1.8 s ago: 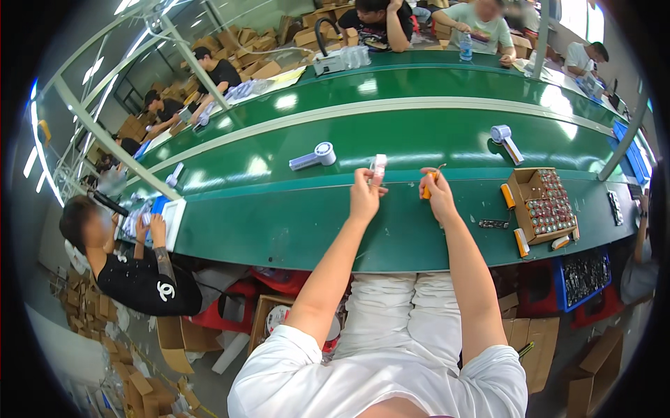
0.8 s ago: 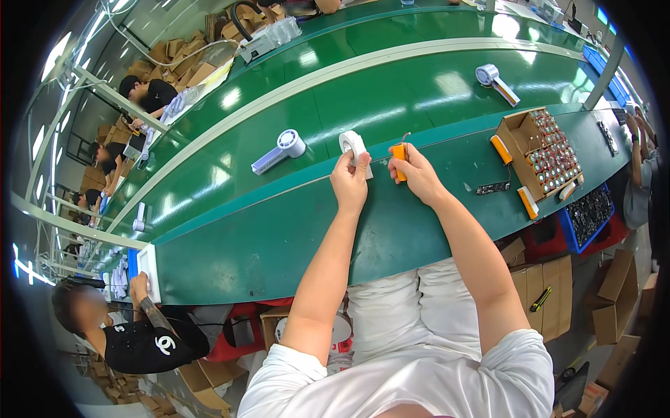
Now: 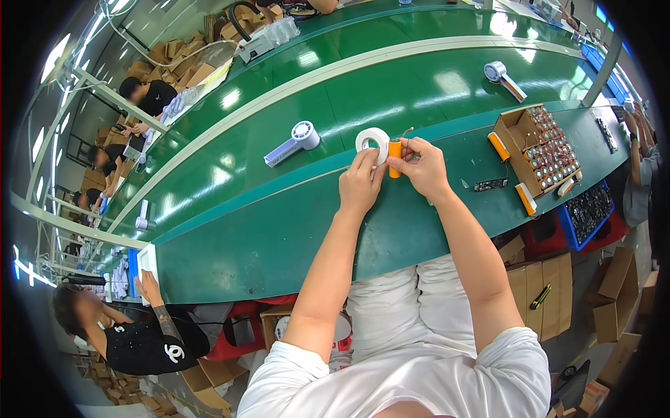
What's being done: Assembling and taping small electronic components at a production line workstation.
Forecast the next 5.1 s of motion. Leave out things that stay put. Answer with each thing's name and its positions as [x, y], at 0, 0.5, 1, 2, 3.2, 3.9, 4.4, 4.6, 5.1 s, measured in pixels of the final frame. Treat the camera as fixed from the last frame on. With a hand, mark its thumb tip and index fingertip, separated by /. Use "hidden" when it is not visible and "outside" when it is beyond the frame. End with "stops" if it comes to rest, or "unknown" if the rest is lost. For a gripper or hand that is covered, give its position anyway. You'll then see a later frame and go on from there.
white tape roll: [372, 145] [394, 165] [388, 165] [237, 219] stops
orange battery with wire: [395, 159] [413, 141] [445, 135] [441, 133] [440, 135] [406, 144] [317, 196] [313, 199] [319, 195]
lavender handheld fan housing: [292, 143] [292, 143] [292, 143] [292, 143] [370, 174] [355, 175] [329, 185] [328, 187] [330, 182]
left hand: [384, 164]/[376, 152] [401, 185]/[397, 172] [392, 182]/[390, 170] [295, 173]/[268, 156] [349, 179]/[352, 167] [347, 151]/[337, 139] [346, 152]/[345, 141] [350, 153]/[348, 140] [352, 151]/[349, 138]
right hand: [389, 160]/[395, 145] [414, 136]/[419, 134] [448, 125]/[450, 129] [416, 122]/[419, 121] [417, 122]/[420, 121] [409, 136]/[414, 120] [381, 184]/[373, 167] [379, 182]/[371, 170] [392, 191]/[379, 174]

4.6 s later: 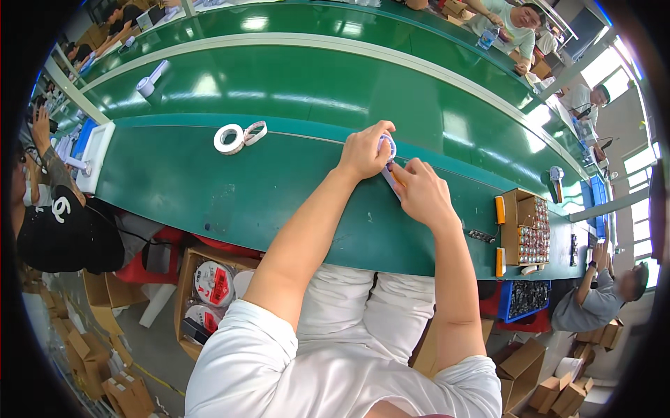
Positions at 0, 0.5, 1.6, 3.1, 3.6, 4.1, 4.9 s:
white tape roll: [229, 139] [229, 139] [229, 139] [229, 139] [229, 139] [228, 137] [381, 137]
orange battery with wire: [397, 175] [400, 177] [510, 158] stops
orange battery with wire: hidden hidden hidden [410, 162] [402, 154] [419, 151] [429, 153]
lavender handheld fan housing: [389, 167] [396, 166] [505, 143] stops
left hand: [386, 141]/[391, 128] [389, 140]/[392, 127] [378, 135]/[380, 126] [407, 176]/[411, 150] [402, 165]/[398, 140] [266, 138]/[258, 126] [376, 153]/[379, 144]
right hand: [398, 182]/[396, 167] [401, 196]/[398, 174] [530, 202]/[535, 202] [438, 151]/[445, 141] [404, 151]/[406, 143] [422, 145]/[421, 139] [422, 141]/[417, 151]

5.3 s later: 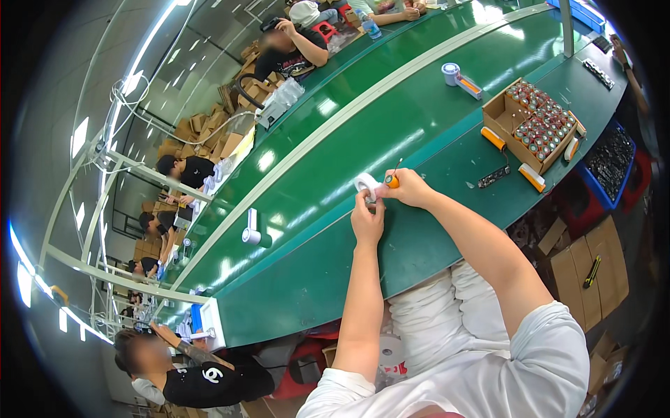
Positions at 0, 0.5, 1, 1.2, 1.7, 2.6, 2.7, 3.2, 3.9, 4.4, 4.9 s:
white tape roll: [366, 187] [367, 188] [364, 193] [366, 191] [339, 200] [350, 195] [350, 195] [361, 192] [385, 196] [391, 192] [359, 201]
orange battery with wire: [393, 181] [392, 180] [387, 193] [386, 202] [386, 223] [384, 256] [376, 227] [381, 191] [406, 157] [406, 162] [421, 147]
left hand: [380, 198]/[370, 191] [380, 198]/[375, 189] [369, 193]/[376, 195] [366, 193]/[376, 194] [331, 203]/[344, 198] [357, 193]/[354, 190] [358, 194]/[354, 190] [376, 197]/[367, 188] [397, 207]/[388, 199] [398, 209]/[396, 197] [373, 206]/[361, 200]
right hand: [378, 191]/[389, 189] [378, 188]/[387, 194] [377, 200]/[385, 202] [381, 205]/[382, 200] [379, 219]/[382, 215] [388, 277]/[375, 274] [374, 247]/[370, 240] [382, 195]/[382, 184] [401, 157]/[403, 151] [410, 156]/[416, 150] [418, 145]/[423, 141]

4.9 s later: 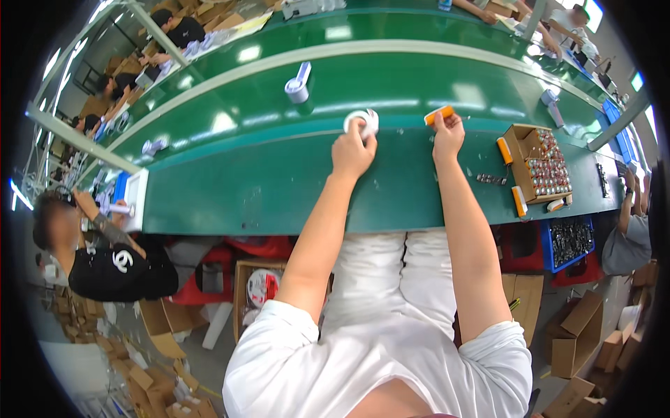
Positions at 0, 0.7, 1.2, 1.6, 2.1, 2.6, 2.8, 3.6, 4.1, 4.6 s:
white tape roll: [360, 124] [326, 147] stops
orange battery with wire: [439, 115] [434, 116] [434, 119] [427, 120] [459, 122] [446, 152] [431, 165] [412, 169] [411, 175] [411, 179]
lavender handheld fan housing: [299, 84] [299, 84] [299, 84] [331, 74] [418, 104] [421, 152] [407, 146] [395, 159] stops
left hand: [370, 136]/[363, 125] [344, 290]/[336, 283] [352, 198]/[349, 192] [340, 83]/[322, 71] [396, 127]/[403, 112] [417, 157]/[414, 151] [409, 139]/[406, 129] [403, 141]/[407, 130] [405, 143]/[409, 132] [405, 146]/[408, 133]
right hand: [438, 111]/[443, 111] [434, 109]/[436, 107] [432, 113]/[433, 111] [421, 119]/[424, 114] [455, 126]/[461, 121] [446, 150]/[445, 146] [437, 160]/[434, 154] [422, 172]/[421, 151] [417, 183]/[417, 160] [420, 186]/[417, 171]

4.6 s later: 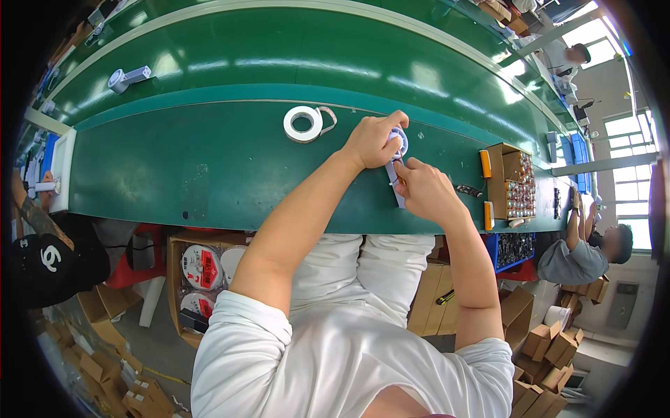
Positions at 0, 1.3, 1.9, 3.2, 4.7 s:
orange battery with wire: [402, 183] [409, 78] [485, 115] stops
lavender handheld fan housing: [397, 166] [404, 66] [486, 107] stops
left hand: [396, 139]/[403, 126] [313, 268]/[317, 259] [215, 342]/[214, 343] [471, 311]/[468, 307] [366, 163]/[341, 172]
right hand: [402, 186]/[401, 168] [417, 93]/[432, 87] [478, 321]/[476, 322] [385, 202]/[409, 205] [450, 222]/[452, 229]

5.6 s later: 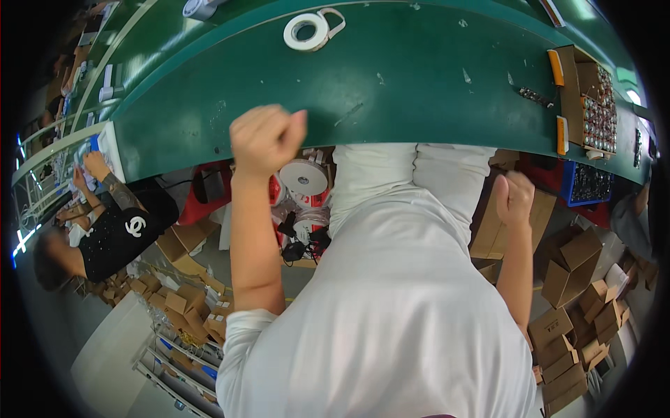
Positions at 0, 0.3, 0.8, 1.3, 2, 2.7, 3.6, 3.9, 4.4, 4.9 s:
left hand: [301, 110]/[282, 133] [225, 208]/[229, 221] [299, 63]/[288, 85] [299, 56]/[289, 78] [250, 102]/[249, 123] [514, 218]/[499, 202] [243, 250]/[247, 243] [103, 358]/[90, 346] [168, 265]/[156, 250] [168, 261]/[165, 227]
right hand: [499, 175]/[507, 191] [511, 240]/[505, 250] [578, 172]/[576, 176] [559, 118]/[562, 123] [481, 247]/[481, 250] [630, 103]/[628, 102] [553, 84]/[559, 94] stops

